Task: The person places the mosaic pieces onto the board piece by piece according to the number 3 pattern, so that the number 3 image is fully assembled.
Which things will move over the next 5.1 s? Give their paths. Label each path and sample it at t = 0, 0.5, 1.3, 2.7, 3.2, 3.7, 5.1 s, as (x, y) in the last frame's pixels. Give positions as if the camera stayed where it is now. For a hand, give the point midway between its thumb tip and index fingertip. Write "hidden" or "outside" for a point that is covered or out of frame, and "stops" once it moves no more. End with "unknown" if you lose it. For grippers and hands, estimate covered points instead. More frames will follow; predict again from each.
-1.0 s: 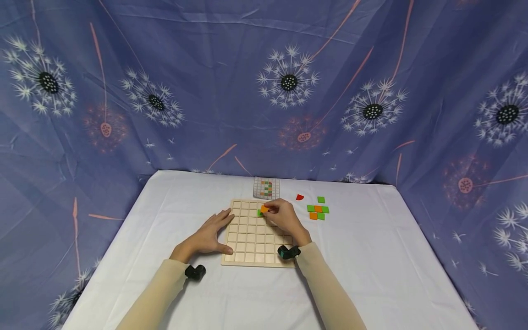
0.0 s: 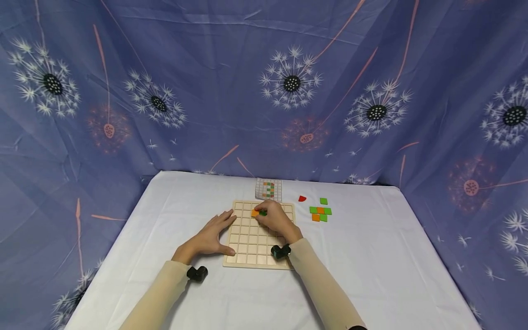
right hand: (254, 215) (253, 215) (253, 216) (272, 211) (290, 212) (307, 211) (330, 210)

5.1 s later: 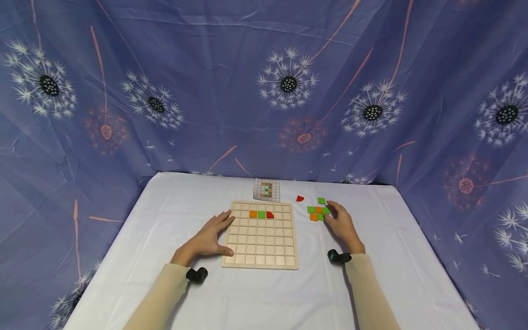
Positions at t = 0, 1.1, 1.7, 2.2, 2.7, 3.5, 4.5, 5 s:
green square tile: (326, 211) (327, 212) (322, 214) (316, 216) (308, 219) (295, 218) (278, 221) (271, 222)
right hand: (328, 209) (328, 214) (325, 216) (319, 219) (309, 221) (296, 222) (279, 224) (272, 226)

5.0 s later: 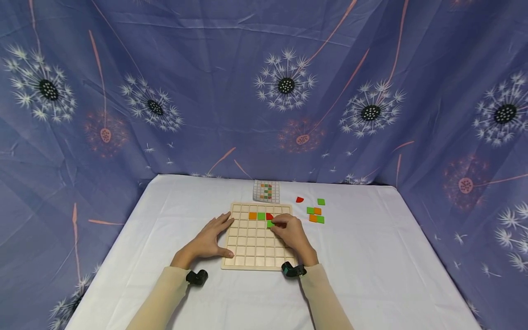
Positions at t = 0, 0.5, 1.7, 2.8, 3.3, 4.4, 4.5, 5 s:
right hand: (271, 227) (269, 227) (269, 227) (273, 225) (282, 222) (306, 211) (308, 210) (315, 210)

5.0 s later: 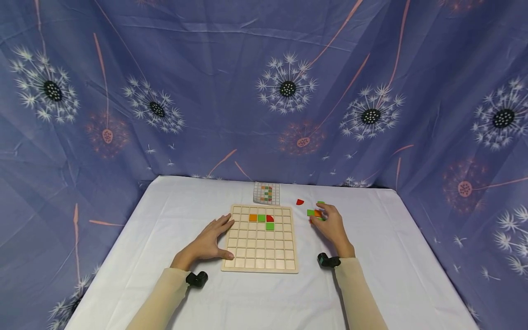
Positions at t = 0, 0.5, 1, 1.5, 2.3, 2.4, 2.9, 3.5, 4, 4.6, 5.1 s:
orange square tile: (318, 214) (318, 213) (317, 214) (317, 214) (318, 214) (318, 214) (317, 213) (317, 213) (315, 213) (307, 214) (295, 217)
right hand: (315, 212) (316, 213) (316, 214) (318, 215) (318, 213) (318, 214) (318, 214) (317, 213) (314, 213) (306, 215) (293, 218)

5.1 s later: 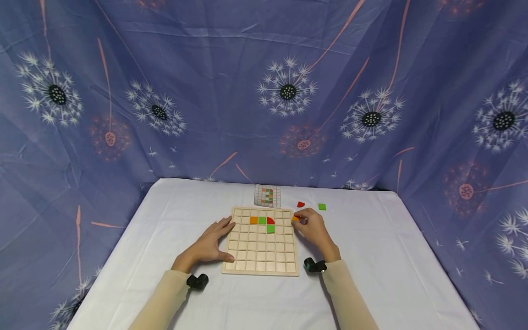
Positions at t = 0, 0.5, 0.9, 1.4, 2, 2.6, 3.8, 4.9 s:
orange square tile: (295, 219) (284, 226) (277, 233) (272, 237) stops
right hand: (294, 221) (281, 228) (274, 235) (269, 239) (268, 240) (269, 240) (269, 241) (313, 219)

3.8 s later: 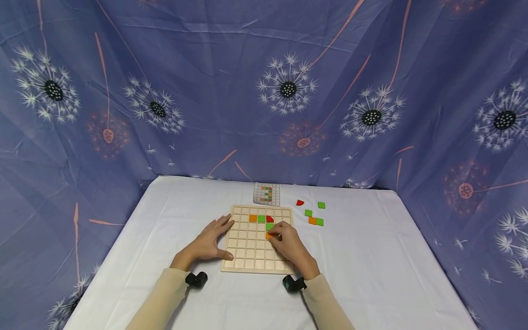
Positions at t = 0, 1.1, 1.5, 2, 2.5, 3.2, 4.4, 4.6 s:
right hand: (268, 239) (312, 217) (317, 219) (319, 221) (320, 223) stops

